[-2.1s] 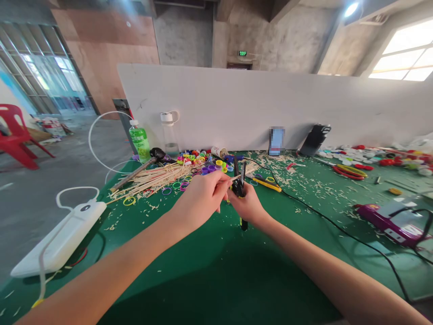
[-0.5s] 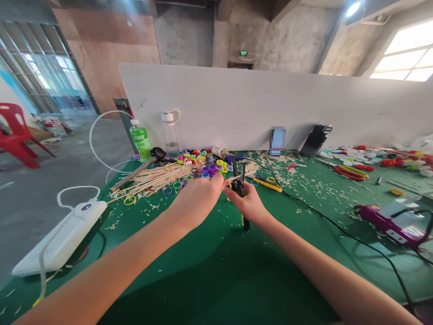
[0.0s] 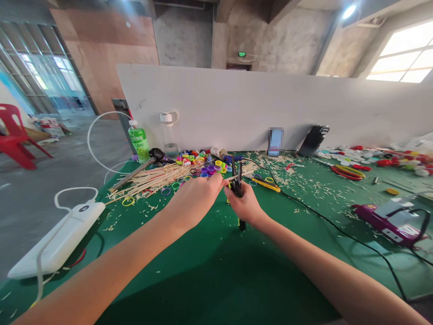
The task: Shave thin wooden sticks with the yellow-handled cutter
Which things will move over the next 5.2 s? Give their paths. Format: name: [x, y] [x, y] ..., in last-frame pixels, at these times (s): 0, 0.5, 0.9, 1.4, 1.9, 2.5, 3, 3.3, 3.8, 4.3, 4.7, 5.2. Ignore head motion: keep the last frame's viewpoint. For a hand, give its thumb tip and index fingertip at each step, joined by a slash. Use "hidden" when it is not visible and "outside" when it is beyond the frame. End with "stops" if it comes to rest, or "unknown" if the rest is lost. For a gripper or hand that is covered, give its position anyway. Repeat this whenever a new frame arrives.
left hand: [221, 185]/[214, 191] [222, 184]/[222, 185] [221, 186]/[218, 191] [221, 183]/[220, 196] [222, 183]/[221, 195] [222, 182]/[222, 193] [222, 182]/[221, 193] [221, 182]/[224, 190] [222, 183]/[224, 190] [224, 185]/[225, 194] [223, 184]/[224, 191] [221, 185]/[225, 186]
right hand: [225, 189]/[228, 191] [224, 192]/[226, 188] [225, 195]/[225, 188] [224, 197]/[223, 187] [226, 197]/[224, 187] [221, 194]/[224, 190] [223, 190]/[225, 191] [226, 196]/[224, 188] [227, 198]/[223, 187] [224, 192]/[226, 193] [224, 192]/[226, 192] [228, 195]/[224, 185]

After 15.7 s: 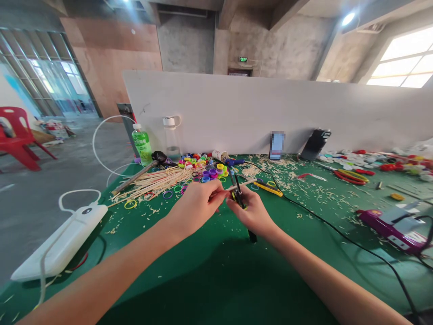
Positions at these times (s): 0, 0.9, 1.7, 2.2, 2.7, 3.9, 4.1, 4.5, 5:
black and yellow shears: [241, 200] [262, 183] [285, 184] [293, 191] stops
thin wooden stick: [232, 188] [189, 155] [196, 181] [200, 194] [202, 197] [205, 197] stops
yellow-handled cutter: [270, 189] [270, 189] [270, 189] [265, 182] [220, 212] [229, 210] stops
left hand: [225, 194]/[221, 204] [189, 159]/[190, 158] [201, 195]/[201, 196] [200, 183]/[201, 178] [202, 184]/[201, 183] [210, 190]/[206, 191] [212, 192]/[208, 192] stops
right hand: [228, 200]/[228, 198] [249, 179]/[253, 176] [263, 182]/[267, 177] [262, 181]/[264, 177] [238, 218]/[230, 213] [214, 211]/[219, 209] stops

